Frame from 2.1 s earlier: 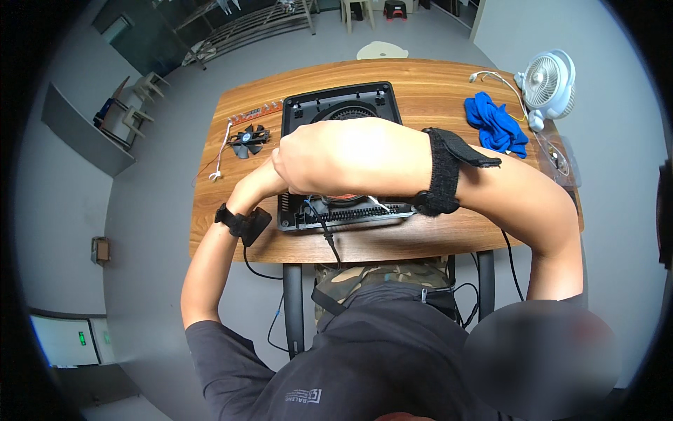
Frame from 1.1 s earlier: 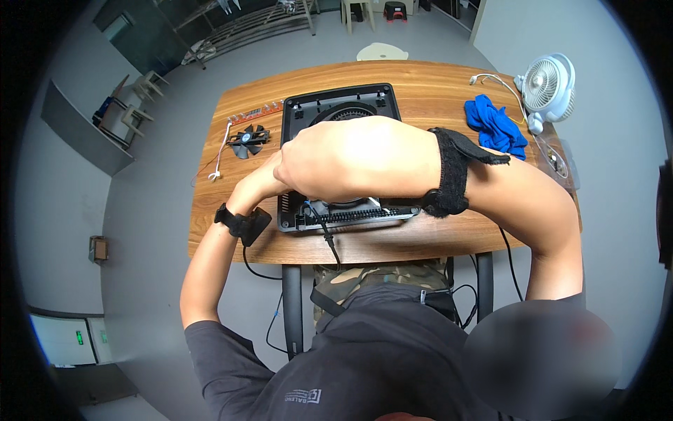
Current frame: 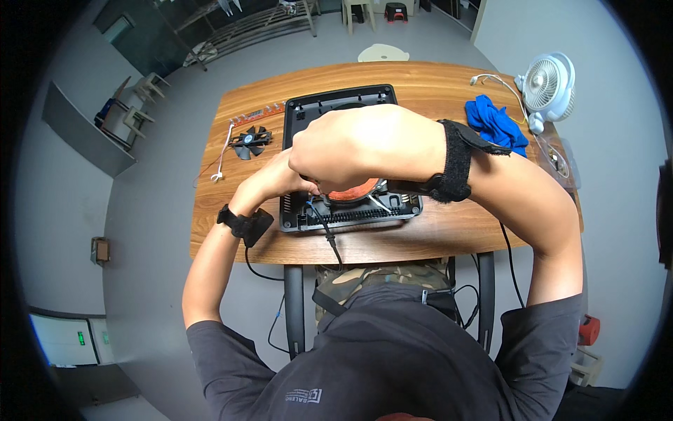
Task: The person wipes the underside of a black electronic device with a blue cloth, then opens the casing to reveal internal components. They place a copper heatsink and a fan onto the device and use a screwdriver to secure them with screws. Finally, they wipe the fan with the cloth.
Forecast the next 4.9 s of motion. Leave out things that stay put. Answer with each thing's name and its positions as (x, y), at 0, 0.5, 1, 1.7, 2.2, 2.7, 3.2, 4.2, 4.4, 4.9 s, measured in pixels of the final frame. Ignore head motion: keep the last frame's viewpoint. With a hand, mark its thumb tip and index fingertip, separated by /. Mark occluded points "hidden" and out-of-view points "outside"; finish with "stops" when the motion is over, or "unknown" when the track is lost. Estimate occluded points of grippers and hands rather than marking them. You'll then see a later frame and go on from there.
red and white handled screwdriver: hidden (309, 160) (422, 97) (425, 137) (422, 149) (424, 143) (436, 136) (455, 143) (459, 145) (461, 162)
small black cooling fan: (250, 142) (250, 142) (250, 142) (250, 142) (250, 142) (250, 142) (257, 141) (287, 109) (317, 120) (325, 133)
left hand: (318, 197)/(318, 165) (316, 196)/(314, 174) (314, 180)/(319, 160) (229, 194)/(226, 183) (231, 207)/(229, 200) (232, 175)/(230, 165) (251, 147)/(253, 134) (286, 117)/(281, 103) (310, 129)/(307, 114) (320, 137)/(319, 118)
right hand: (329, 178)/(331, 166) (325, 162)/(328, 142) (466, 104)/(466, 89) (468, 133)/(472, 122) (456, 161)/(466, 149) (451, 166)/(465, 157) (447, 165)/(461, 158) (444, 164)/(456, 157) (443, 164)/(455, 156) (476, 123)/(481, 104)

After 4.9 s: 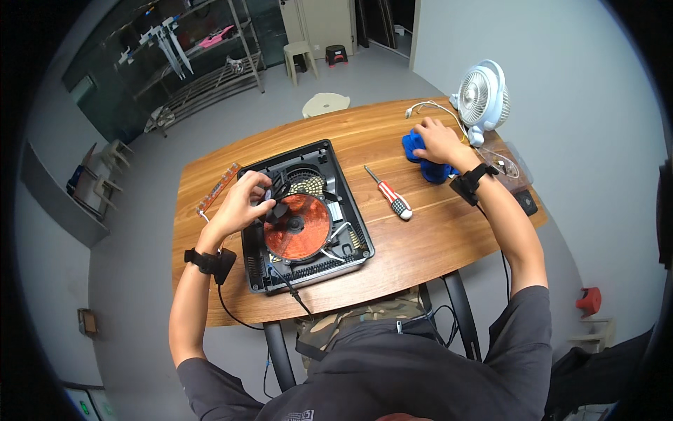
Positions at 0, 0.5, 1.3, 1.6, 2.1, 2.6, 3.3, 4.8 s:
small black cooling fan: (274, 199) (272, 189) (261, 191) (264, 186) (266, 191) (264, 189) (249, 178) (232, 180)
blue cloth: (429, 157) (400, 140) (282, 182) (280, 186) (289, 187) (287, 192) (279, 174) (260, 180)
left hand: (271, 202)/(268, 185) (270, 196)/(263, 179) (264, 198)/(259, 171) (262, 198)/(258, 171) (262, 201)/(258, 176) (264, 204)/(261, 176) (256, 184)/(242, 165) (226, 173)/(236, 175)
right hand: (416, 156)/(417, 136) (392, 124)/(395, 101) (270, 175)/(265, 143) (270, 189)/(261, 149) (275, 189)/(275, 151) (270, 193)/(261, 159) (263, 179)/(273, 137) (244, 193)/(248, 136)

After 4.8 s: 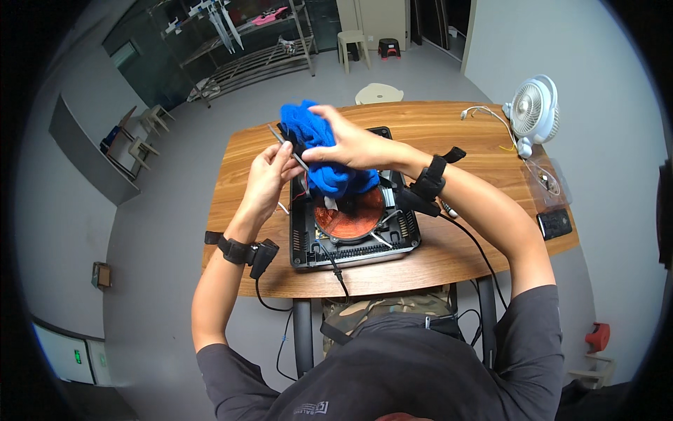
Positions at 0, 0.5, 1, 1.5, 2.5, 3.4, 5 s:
small black cooling fan: (291, 151) (280, 148) (276, 147) (267, 137) (300, 162) (292, 154) (266, 134)
blue cloth: (325, 154) (327, 168) (313, 149) (306, 155) (340, 151) (328, 162) (308, 154)
left hand: (286, 143)/(294, 147) (272, 139)/(278, 140) (281, 146)/(273, 146) (281, 146)/(276, 144) (299, 163)/(294, 158) (306, 163)/(305, 161) (253, 138)/(257, 135)
right hand: (307, 163)/(313, 110) (315, 168)/(302, 125) (297, 153)/(298, 116) (302, 140)/(310, 113) (340, 131)/(347, 110) (303, 153)/(316, 111) (294, 152)/(313, 113)

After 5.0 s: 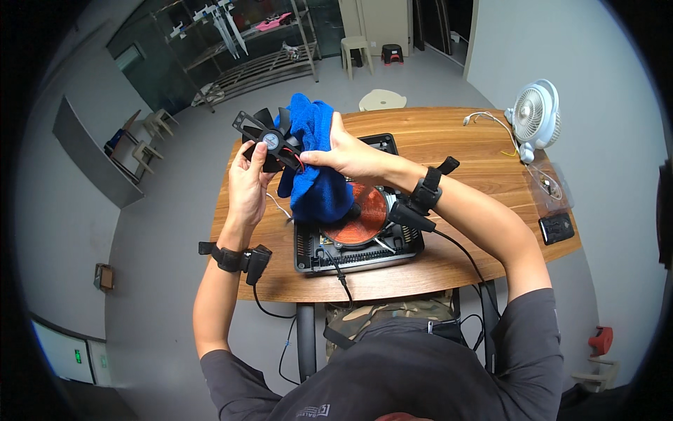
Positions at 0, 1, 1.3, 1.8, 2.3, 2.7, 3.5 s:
small black cooling fan: (271, 140) (274, 160) (290, 173) (314, 174) (329, 184) (330, 181) (352, 159)
blue cloth: (313, 160) (434, 69) (468, 143) (472, 153) (466, 148) stops
left hand: (258, 144)/(263, 141) (262, 163)/(265, 161) (280, 176)/(279, 169) (309, 176)/(309, 170) (327, 180)/(327, 166) (323, 172)/(325, 156) (319, 169)/(318, 168)
right hand: (299, 158)/(318, 119) (427, 57)/(443, 31) (474, 128)/(468, 108) (471, 155)/(469, 133) (351, 180)/(315, 162) (354, 175)/(337, 164) (370, 161)/(363, 142)

